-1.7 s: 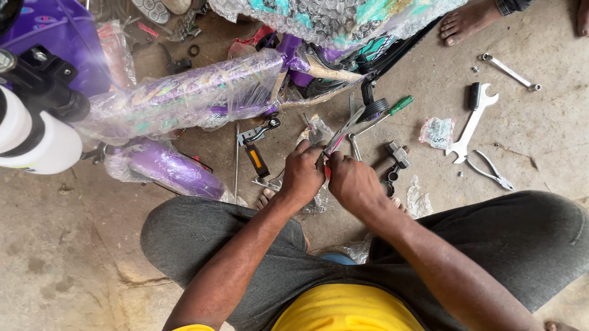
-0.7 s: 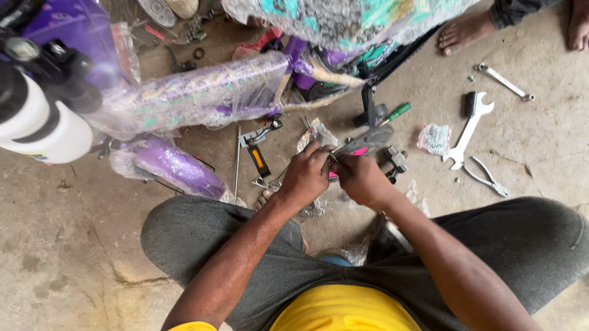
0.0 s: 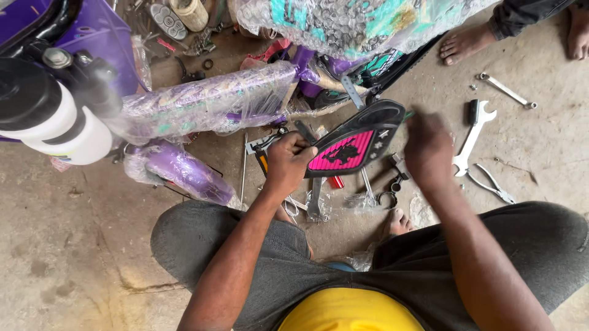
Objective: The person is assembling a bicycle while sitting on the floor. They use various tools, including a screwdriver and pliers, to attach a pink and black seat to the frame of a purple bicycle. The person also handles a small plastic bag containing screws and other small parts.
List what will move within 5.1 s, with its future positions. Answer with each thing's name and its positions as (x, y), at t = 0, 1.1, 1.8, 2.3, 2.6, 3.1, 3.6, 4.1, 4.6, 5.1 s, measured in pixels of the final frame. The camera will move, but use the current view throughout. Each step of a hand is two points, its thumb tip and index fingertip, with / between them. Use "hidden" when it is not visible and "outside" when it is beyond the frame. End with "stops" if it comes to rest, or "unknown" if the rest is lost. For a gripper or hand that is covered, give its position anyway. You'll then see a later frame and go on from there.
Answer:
pink and black footrest panel: (354, 144) (330, 150) (329, 134) (336, 138) (334, 143) (286, 169) (344, 153) (332, 171) (349, 145) (338, 158)
large metal scissors: hidden (374, 182) (352, 157) (336, 138) (334, 140) (399, 204) (370, 223) (368, 132) (387, 161) (407, 190)
left hand: (316, 150)/(314, 143) (306, 123)/(302, 106) (323, 123)/(319, 128) (327, 136)/(327, 130) (327, 143)/(325, 138) (324, 147)/(330, 136) (335, 149)/(342, 139) (338, 148)/(334, 144) (336, 140)/(327, 119) (308, 130)/(305, 123)
right hand: (411, 122)/(412, 107) (369, 130)/(367, 139) (361, 146)/(359, 138) (337, 149)/(343, 149) (343, 154)/(346, 145) (340, 161)/(346, 150) (348, 159)/(343, 169) (369, 140)/(371, 133) (370, 138)/(373, 130) (398, 119)/(393, 131)

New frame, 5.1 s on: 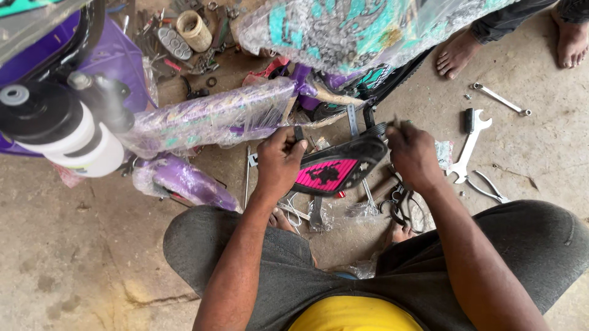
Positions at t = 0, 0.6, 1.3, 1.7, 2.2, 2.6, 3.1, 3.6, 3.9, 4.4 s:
pink and black footrest panel: (336, 168) (322, 171) (328, 162) (330, 169) (329, 173) (339, 157) (336, 168) (336, 163) (330, 159) (292, 176)
large metal scissors: (405, 198) (376, 219) (377, 221) (383, 228) (387, 235) (379, 237) (413, 205) (388, 211) (379, 209) (392, 220)
left hand: (306, 142)/(303, 136) (320, 148)/(321, 130) (320, 158)/(328, 136) (324, 162)/(330, 147) (325, 170)/(332, 153) (319, 151)/(320, 136) (309, 144)/(305, 141) (325, 143)/(308, 117) (332, 140)/(328, 131) (340, 141)/(342, 125)
right hand: (392, 129)/(388, 140) (329, 157)/(330, 154) (335, 155)/(331, 166) (329, 169)/(331, 163) (332, 180)/(335, 173) (339, 166)/(333, 175) (374, 139)/(377, 137) (351, 144)/(356, 143) (342, 147)/(346, 146) (349, 153)/(351, 146)

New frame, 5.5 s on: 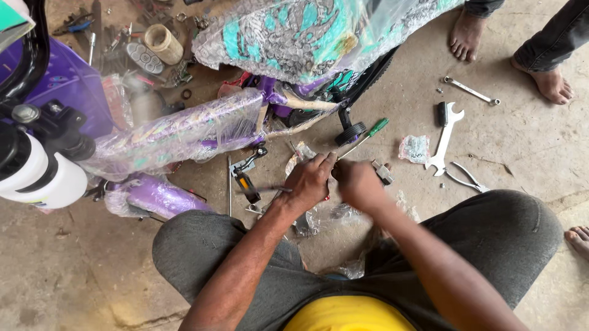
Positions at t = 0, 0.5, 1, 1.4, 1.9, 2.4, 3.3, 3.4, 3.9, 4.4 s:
pink and black footrest panel: (271, 189) (272, 180) (268, 205) (262, 205) (253, 189) (281, 185) (393, 141) (415, 146) (435, 133) (451, 145)
large metal scissors: hidden (379, 240) (394, 208) (358, 226) (364, 210) (391, 202) stops
purple bicycle in plastic wrap: (248, 112) (248, 112) (248, 112) (248, 112) (248, 112) (251, 104) (234, 108) (238, 112) (249, 122) (262, 123)
left hand: (321, 169)/(331, 149) (325, 171)/(336, 152) (321, 168)/(322, 166) (308, 162)/(304, 153) (297, 154)/(292, 144) (239, 125)/(210, 95) (205, 113)/(186, 84) (226, 120)/(210, 110) (334, 84)/(338, 76) (349, 96)/(344, 82)
right hand: (338, 175)/(341, 171) (339, 177)/(337, 184) (335, 183)/(336, 167) (336, 178)/(337, 175) (342, 165)/(343, 155) (307, 174)/(310, 166) (440, 98)/(430, 91) (457, 97)/(445, 91) (503, 81)/(494, 73) (514, 87)/(499, 83)

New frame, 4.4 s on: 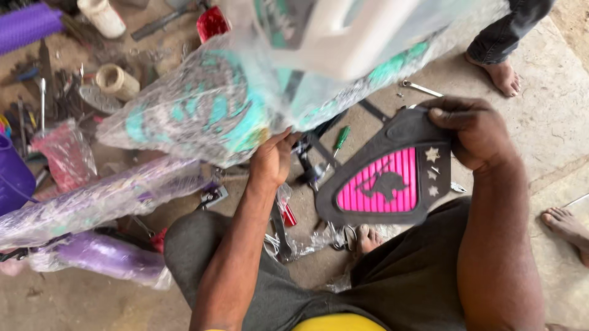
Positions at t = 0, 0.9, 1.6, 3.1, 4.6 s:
pink and black footrest panel: (387, 175) (372, 170) (362, 160) (372, 159) (330, 162)
purple bicycle in plastic wrap: (193, 175) (179, 164) (181, 164) (179, 169) (184, 166)
left hand: (285, 131)/(279, 115) (265, 120)/(264, 107) (282, 117)/(278, 105) (287, 126)/(284, 99) (286, 130)/(288, 121)
right hand: (435, 115)/(423, 109) (425, 122)/(417, 115) (414, 114)/(408, 106) (313, 140)/(319, 139) (369, 101)/(374, 100)

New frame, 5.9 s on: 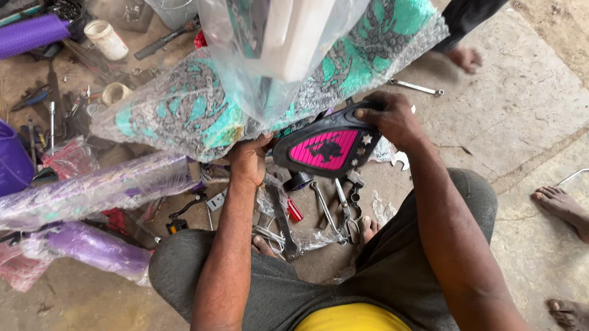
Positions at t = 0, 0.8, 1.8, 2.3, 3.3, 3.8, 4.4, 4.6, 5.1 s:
pink and black footrest panel: (329, 145) (324, 141) (361, 159) stops
purple bicycle in plastic wrap: (184, 173) (187, 172) (339, 87) stops
short black ribbed tube: hidden hidden (398, 108) (412, 122) (407, 131) stops
small plastic bag of screws: (382, 152) (382, 152) (382, 152) (382, 152) (388, 161) (383, 162) (380, 163) (380, 164) (380, 177)
left hand: (267, 135)/(265, 122) (270, 134)/(268, 123) (372, 176)/(374, 168) (356, 173)/(354, 165) (380, 181)/(373, 172) (378, 179)/(379, 170) (372, 180)/(377, 164) (371, 181)/(375, 167) (362, 203)/(361, 194)
right hand: (358, 113)/(362, 104) (354, 108)/(353, 94) (416, 134)/(412, 133) (403, 136)/(404, 127) (419, 204)/(413, 205) (388, 177)/(390, 174) (380, 177)/(381, 175) (376, 181)/(380, 177) (381, 178)/(384, 177)

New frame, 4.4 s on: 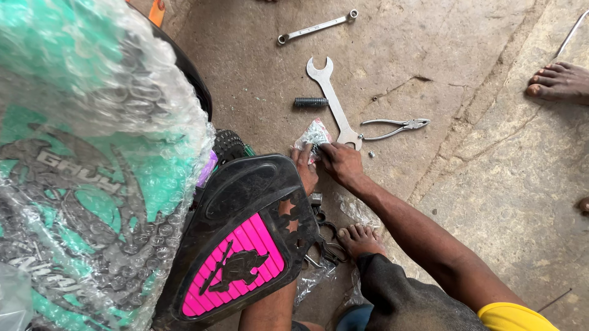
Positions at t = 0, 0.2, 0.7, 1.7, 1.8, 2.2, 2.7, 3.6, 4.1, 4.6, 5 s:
pink and black footrest panel: (239, 246) (239, 246) (239, 246) (239, 246) (239, 246) (239, 246) (239, 246) (239, 246) (195, 208) (191, 191) (190, 195)
small plastic bag of screws: (313, 138) (314, 136) (323, 149) stops
left hand: (310, 169)/(308, 145) (311, 169)/(309, 148) (309, 204)/(305, 193) (215, 313)/(228, 310) (222, 310)/(230, 308) (221, 248)/(228, 252) (170, 306)/(198, 308) (156, 295)/(177, 300) (138, 250)/(154, 242) (161, 219)/(172, 208) (168, 230)/(172, 230)
right hand: (320, 155)/(322, 149) (319, 160)/(322, 152) (322, 154)/(326, 149) outside outside (195, 309)/(183, 301) (203, 326)/(206, 318) outside/(184, 322) (157, 237)/(162, 226) (134, 220)/(134, 208) (129, 214)/(142, 204)

